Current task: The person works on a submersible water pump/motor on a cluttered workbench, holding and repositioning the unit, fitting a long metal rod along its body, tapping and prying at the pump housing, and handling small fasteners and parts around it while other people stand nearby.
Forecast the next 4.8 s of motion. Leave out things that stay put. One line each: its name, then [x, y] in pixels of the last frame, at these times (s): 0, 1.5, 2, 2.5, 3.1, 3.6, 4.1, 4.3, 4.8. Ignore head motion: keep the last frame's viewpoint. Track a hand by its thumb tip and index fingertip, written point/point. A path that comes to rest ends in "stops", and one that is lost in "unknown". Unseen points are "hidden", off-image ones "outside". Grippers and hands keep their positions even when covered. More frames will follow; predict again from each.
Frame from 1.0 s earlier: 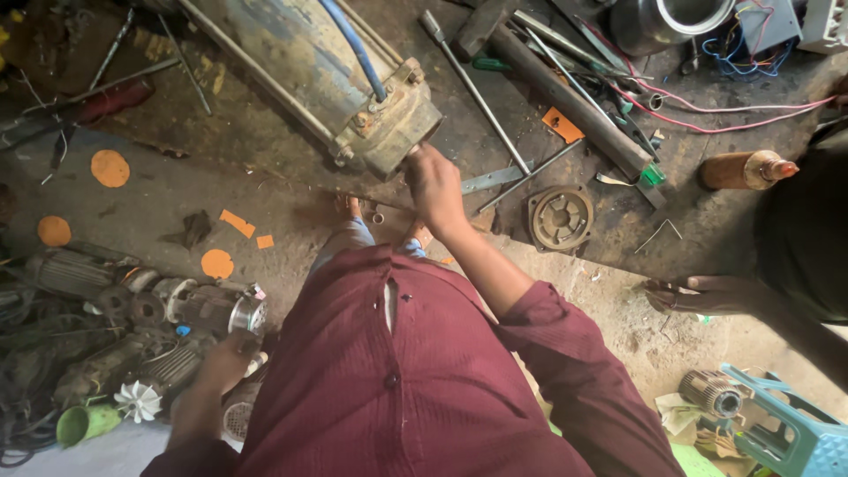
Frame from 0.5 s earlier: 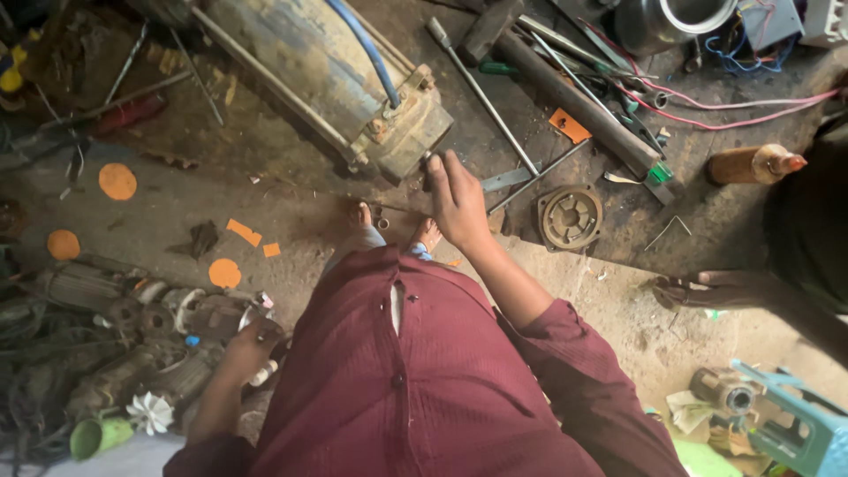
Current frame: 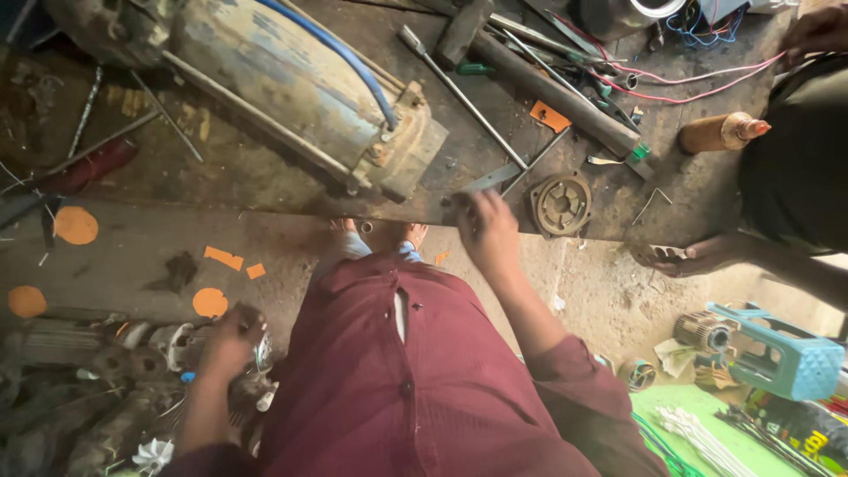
small metal bolt: [448, 201] [433, 157] [424, 164] [433, 156] [424, 166] stops
left hand: [268, 314]/[259, 306] [237, 322]/[231, 313] [267, 347]/[262, 334] [275, 362]/[265, 358] [278, 360]/[278, 357] [281, 360]/[278, 357] stops
right hand: [457, 210]/[458, 196] [419, 174]/[421, 162] [418, 164]/[403, 167] [430, 154]/[414, 183] [417, 166]/[408, 162] [470, 170]/[468, 158] [443, 179]/[445, 168] [429, 176]/[437, 167] [427, 185]/[428, 172]

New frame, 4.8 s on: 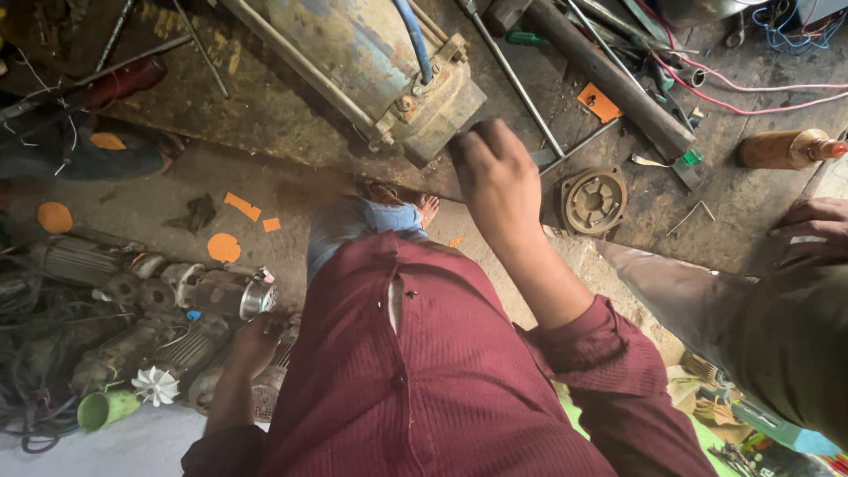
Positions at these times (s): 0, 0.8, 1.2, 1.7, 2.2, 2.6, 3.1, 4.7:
left hand: [287, 315]/[285, 311] [291, 308]/[287, 303] [285, 304]/[282, 299] [250, 260]/[239, 252] [211, 169]/[204, 152] [175, 101]/[177, 79] [125, 41]/[156, 37] [83, 42]/[107, 36]
right hand: [457, 154]/[460, 140] [476, 150]/[476, 136] [477, 184]/[478, 172] [453, 181]/[452, 169] [440, 191]/[449, 177] [412, 189]/[439, 174] [412, 156]/[445, 176] [394, 150]/[422, 150]

